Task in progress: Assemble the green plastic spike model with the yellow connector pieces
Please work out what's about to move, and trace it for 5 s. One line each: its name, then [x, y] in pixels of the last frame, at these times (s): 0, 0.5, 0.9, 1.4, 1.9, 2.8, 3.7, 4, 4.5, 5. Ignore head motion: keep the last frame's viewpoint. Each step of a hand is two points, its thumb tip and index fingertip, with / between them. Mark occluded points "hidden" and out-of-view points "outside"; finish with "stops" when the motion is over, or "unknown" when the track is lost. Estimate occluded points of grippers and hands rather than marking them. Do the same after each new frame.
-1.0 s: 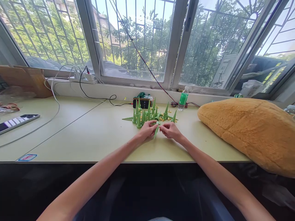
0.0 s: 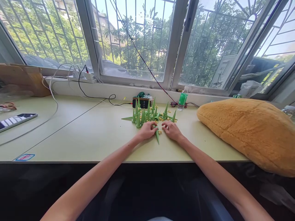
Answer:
yellow connector piece: [160, 132] [160, 132] [160, 132] [160, 132] [160, 127] [160, 124] [160, 124] [160, 125] stops
right hand: [163, 127]/[161, 126] [163, 129]/[163, 128] [164, 125]/[164, 128] [164, 124]/[164, 127] [164, 120]/[164, 124] [163, 121]/[164, 125] [161, 124]/[162, 126] [161, 123]/[164, 130] [160, 125]/[163, 129] [161, 123]/[164, 132]

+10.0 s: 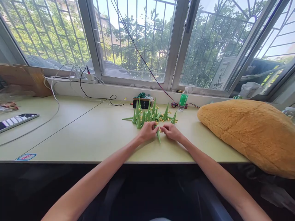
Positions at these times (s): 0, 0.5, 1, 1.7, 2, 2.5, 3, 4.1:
green plastic spike: [159, 136] [158, 136] [158, 136] [159, 134] [158, 129] [159, 128] [157, 129] [154, 125]
left hand: [160, 127]/[157, 130] [159, 127]/[157, 129] [159, 127]/[157, 128] [159, 126]/[158, 128] [157, 126]/[159, 128] [162, 130]/[163, 128] [162, 129]/[162, 131] [158, 127]/[154, 131]

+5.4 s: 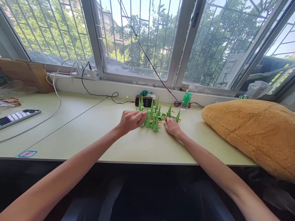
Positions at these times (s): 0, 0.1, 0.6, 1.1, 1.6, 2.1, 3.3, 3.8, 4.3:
left hand: [146, 115]/[138, 121] [134, 106]/[128, 115] [127, 115]/[125, 120] [131, 119]/[131, 118] [130, 120]/[128, 120] [130, 115]/[128, 117] [155, 80]/[153, 83] [163, 110]/[164, 109] [164, 115]/[163, 114]
right hand: [165, 123]/[166, 122] [165, 123]/[166, 123] [165, 123]/[166, 125] [162, 124]/[163, 129] [163, 124]/[162, 128] [163, 123]/[163, 127] [162, 127]/[162, 128] stops

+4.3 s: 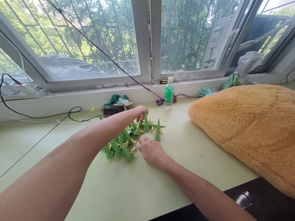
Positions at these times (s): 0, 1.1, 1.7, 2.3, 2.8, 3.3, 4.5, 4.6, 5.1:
green plastic spike: [158, 134] [158, 134] [158, 134] [156, 131] [152, 143] [142, 145] [147, 149] [149, 151] [151, 150]
yellow connector piece: hidden hidden hidden [151, 151] [148, 153] [145, 156] hidden hidden hidden
left hand: [146, 124]/[145, 123] [146, 132]/[149, 135] [148, 151]/[153, 150] [152, 152]/[154, 151] [150, 146]/[149, 136] [143, 145]/[142, 149] [147, 147]/[146, 150] [147, 147]/[147, 149] [151, 150]/[151, 150]
right hand: [141, 147]/[142, 146] [148, 141]/[148, 143] [160, 132]/[162, 127] [158, 137]/[158, 133] [149, 142]/[152, 137] [144, 148]/[146, 139] [151, 147]/[150, 147] [151, 149]/[151, 149] [154, 146]/[155, 146]

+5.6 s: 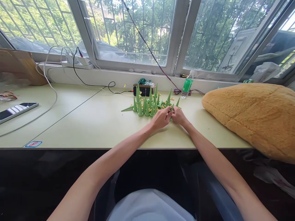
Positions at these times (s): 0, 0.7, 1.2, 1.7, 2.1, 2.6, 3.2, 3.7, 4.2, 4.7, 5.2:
green plastic spike: [171, 111] [171, 110] [168, 112] stops
left hand: [172, 112]/[172, 113] [173, 112]/[173, 114] [171, 109]/[168, 112] [167, 109]/[166, 112] [166, 109]/[167, 110] [172, 109]/[167, 110] [172, 107]/[164, 110] [172, 107]/[165, 109] [172, 108]/[167, 111] stops

